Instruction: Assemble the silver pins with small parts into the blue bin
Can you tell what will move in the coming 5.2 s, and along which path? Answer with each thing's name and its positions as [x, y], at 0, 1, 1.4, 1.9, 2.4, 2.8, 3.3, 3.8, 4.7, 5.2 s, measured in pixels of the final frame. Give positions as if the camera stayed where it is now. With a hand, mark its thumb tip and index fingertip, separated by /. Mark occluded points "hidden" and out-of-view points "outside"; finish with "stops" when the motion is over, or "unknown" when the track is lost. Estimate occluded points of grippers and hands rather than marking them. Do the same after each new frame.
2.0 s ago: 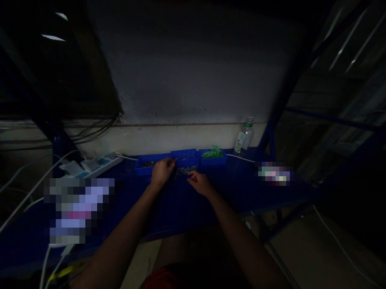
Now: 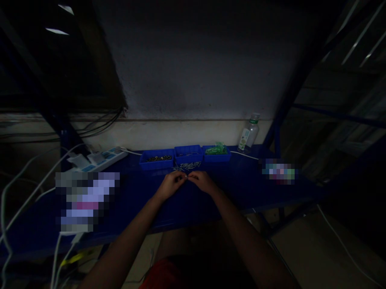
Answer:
left hand: [186, 178]/[188, 178] [185, 177]/[187, 177] [186, 178]/[187, 178] [185, 180]/[188, 182] [186, 178]/[187, 179] [186, 177]/[188, 178] [186, 181]/[187, 182] [185, 177]/[186, 178] [180, 163]/[180, 162] [180, 173]/[178, 174]

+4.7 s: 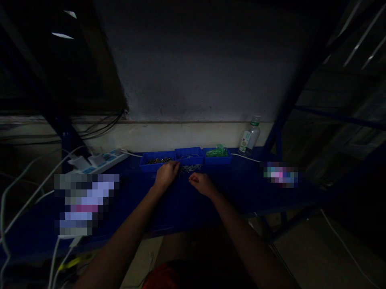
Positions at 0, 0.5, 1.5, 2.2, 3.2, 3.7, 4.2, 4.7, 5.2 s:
left hand: [181, 165]/[180, 165] [180, 175]/[178, 177] [185, 182]/[186, 182] [186, 183]/[187, 183] [186, 183]/[188, 183] [186, 184]/[188, 185] [186, 182]/[187, 183] [184, 180]/[187, 180] [186, 185]/[187, 186]

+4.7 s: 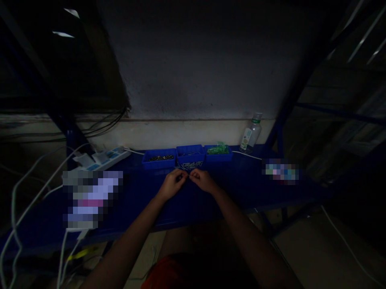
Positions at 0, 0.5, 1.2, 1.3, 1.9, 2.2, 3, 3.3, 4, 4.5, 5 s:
left hand: [186, 177]/[188, 177] [188, 181]/[189, 182] [186, 176]/[188, 177] [186, 176]/[188, 177] [186, 176]/[188, 178] [182, 153]/[179, 153] [176, 172]/[174, 175] [185, 176]/[185, 178] [185, 175]/[185, 174] [187, 179]/[189, 181] [186, 184]/[188, 182]

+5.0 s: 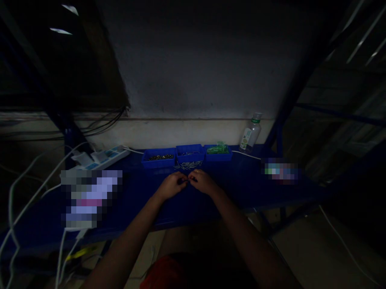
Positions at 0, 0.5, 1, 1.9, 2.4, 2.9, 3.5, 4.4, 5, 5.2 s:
left hand: [185, 183]/[188, 181] [186, 181]/[188, 180] [186, 180]/[188, 180] [186, 180]/[188, 179] [186, 178]/[187, 180] [187, 180]/[189, 180] [187, 181]/[188, 182] [188, 179]/[189, 180] [182, 151]/[179, 151] [184, 157]/[182, 156]

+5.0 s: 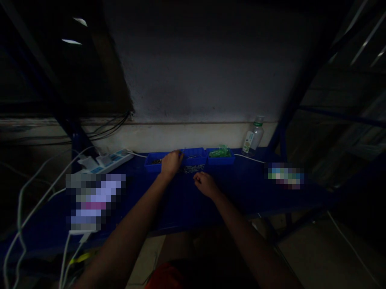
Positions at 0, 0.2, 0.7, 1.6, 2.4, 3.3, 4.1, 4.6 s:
left hand: [184, 155]/[181, 154] [186, 160]/[184, 160] [179, 172]/[177, 174] [186, 181]/[187, 184] [189, 185]/[191, 185] [188, 183]/[188, 183] [187, 182]/[188, 182] [187, 187]/[189, 186]

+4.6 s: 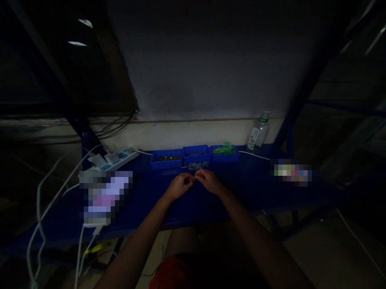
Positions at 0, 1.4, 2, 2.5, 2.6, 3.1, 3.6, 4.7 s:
left hand: [192, 183]/[195, 182] [191, 176]/[193, 172] [194, 177]/[195, 178] [195, 181]/[196, 179] [195, 181]/[196, 180] [195, 180]/[197, 180] [193, 176]/[194, 175] [196, 179]/[197, 177]

